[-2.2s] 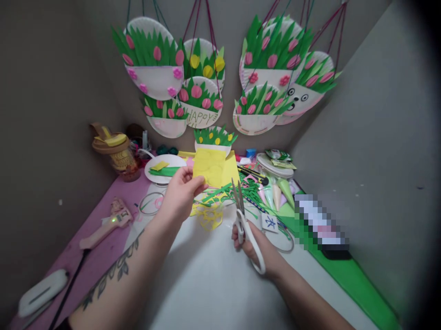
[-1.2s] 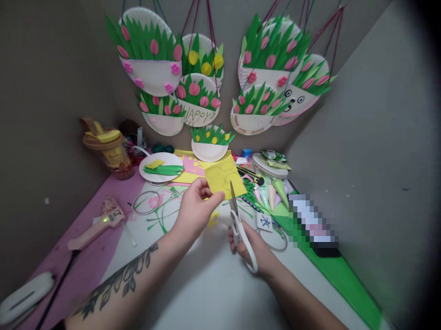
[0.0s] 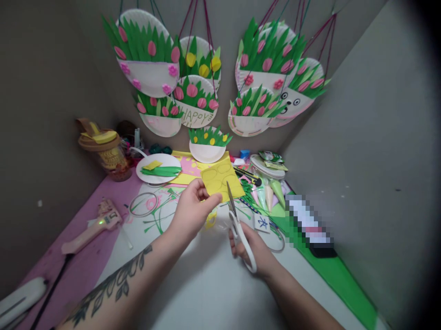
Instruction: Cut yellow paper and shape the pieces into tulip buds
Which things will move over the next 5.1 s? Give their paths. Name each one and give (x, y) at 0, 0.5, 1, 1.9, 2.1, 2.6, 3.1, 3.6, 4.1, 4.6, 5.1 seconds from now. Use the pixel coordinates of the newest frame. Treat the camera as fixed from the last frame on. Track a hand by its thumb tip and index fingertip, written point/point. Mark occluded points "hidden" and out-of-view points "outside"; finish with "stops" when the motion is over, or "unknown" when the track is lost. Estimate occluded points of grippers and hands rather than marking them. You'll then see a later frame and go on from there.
yellow paper square with drawn outlines: (222, 181) (219, 182) (218, 187) (227, 197) (228, 197) (228, 196) (228, 196) (225, 198) (222, 199) (225, 201) (222, 204)
left hand: (225, 195)/(217, 187) (220, 195)/(216, 185) (219, 194)/(219, 185) (223, 204)/(219, 213) (223, 204)/(222, 212) (224, 203)/(221, 212) (225, 204)/(223, 212) (219, 191)/(210, 203) (218, 193)/(210, 205) (220, 195)/(213, 206) (211, 205)/(225, 188)
right hand: (229, 247)/(231, 240) (230, 249)/(232, 241) (232, 253)/(231, 242) (238, 249)/(227, 238) (244, 250)/(227, 239) (237, 249)/(229, 241) (234, 249)/(230, 240) (232, 248)/(230, 243) (230, 248)/(230, 243) (230, 249)/(231, 243) (229, 252)/(230, 244)

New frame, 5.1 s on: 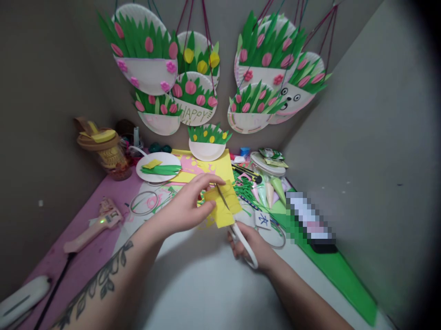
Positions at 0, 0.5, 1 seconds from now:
white-handled scissors: (234, 223) (228, 225) (230, 213)
yellow paper square with drawn outlines: (223, 201) (216, 199) (184, 180)
left hand: (211, 202)/(225, 186) (203, 199)/(219, 187) (178, 180)/(174, 173)
right hand: (230, 249)/(231, 241) (231, 251)/(233, 244) (232, 236)/(234, 235)

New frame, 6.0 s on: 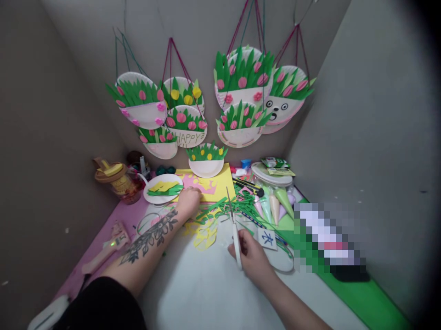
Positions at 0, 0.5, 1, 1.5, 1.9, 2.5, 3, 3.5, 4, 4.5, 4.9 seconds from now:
white-handled scissors: (234, 227) (232, 229) (231, 228) (232, 227) (233, 227) (230, 229) (228, 229) (232, 233) (217, 240) stops
pink paper with cutouts: (199, 184) (200, 185) (204, 173) (211, 188) stops
small yellow paper scrap: hidden hidden hidden hidden (202, 180) (202, 179) (202, 174) (201, 189) (184, 204) (188, 212) (195, 217)
left hand: (200, 198)/(203, 200) (197, 199)/(200, 199) (197, 193)/(205, 183) (210, 200)/(217, 193) (198, 181)/(197, 176) (201, 183)/(199, 178) (198, 177)/(199, 177) (205, 193)/(197, 193) (194, 211)/(190, 210) (198, 217)/(195, 215) (206, 224)/(204, 222)
right hand: (228, 247)/(234, 244) (227, 249)/(234, 246) (227, 249)/(234, 247) (227, 248)/(233, 245) (228, 247)/(235, 247) (226, 250)/(232, 248) (225, 252)/(231, 249) (228, 254)/(233, 250) (212, 279)/(218, 266) (215, 283)/(217, 265) (216, 283)/(218, 265)

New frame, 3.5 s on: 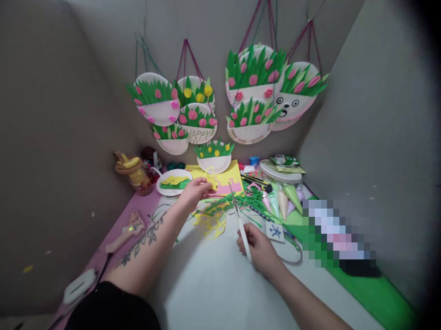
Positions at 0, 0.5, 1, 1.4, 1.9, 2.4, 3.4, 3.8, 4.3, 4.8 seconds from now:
white-handled scissors: (240, 224) (226, 227) stops
small yellow paper scrap: (211, 182) (197, 192) (200, 200) (206, 204) stops
left hand: (215, 185)/(208, 185) (206, 199)/(202, 199) (210, 204)/(207, 203) (217, 211)/(214, 210) (217, 210)/(216, 212) (216, 210)/(217, 214) stops
right hand: (237, 242)/(241, 239) (222, 261)/(227, 251) (225, 266)/(226, 251) (225, 266)/(227, 251) (223, 263)/(227, 251) (222, 263)/(227, 252) (225, 264)/(229, 252) stops

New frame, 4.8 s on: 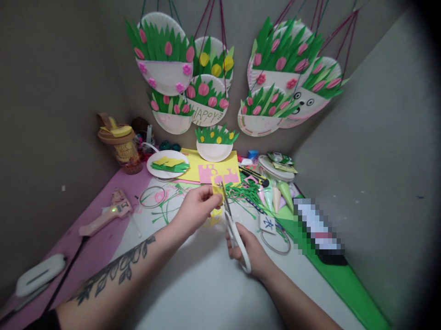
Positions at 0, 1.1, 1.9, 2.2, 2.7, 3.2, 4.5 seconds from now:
left hand: (223, 197)/(221, 203) (222, 196)/(220, 205) (218, 196)/(217, 203) (218, 191)/(214, 196) (222, 193)/(219, 201) (222, 193)/(219, 202) (219, 193)/(213, 204)

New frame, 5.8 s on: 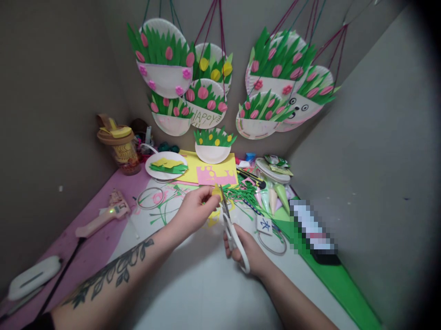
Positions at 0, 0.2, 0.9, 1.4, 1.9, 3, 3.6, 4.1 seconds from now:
left hand: (219, 197)/(217, 205) (219, 197)/(216, 206) (219, 197)/(216, 205) (218, 197)/(214, 207) (219, 197)/(215, 209) (217, 198)/(214, 209) (215, 194)/(212, 203) (213, 190)/(211, 196)

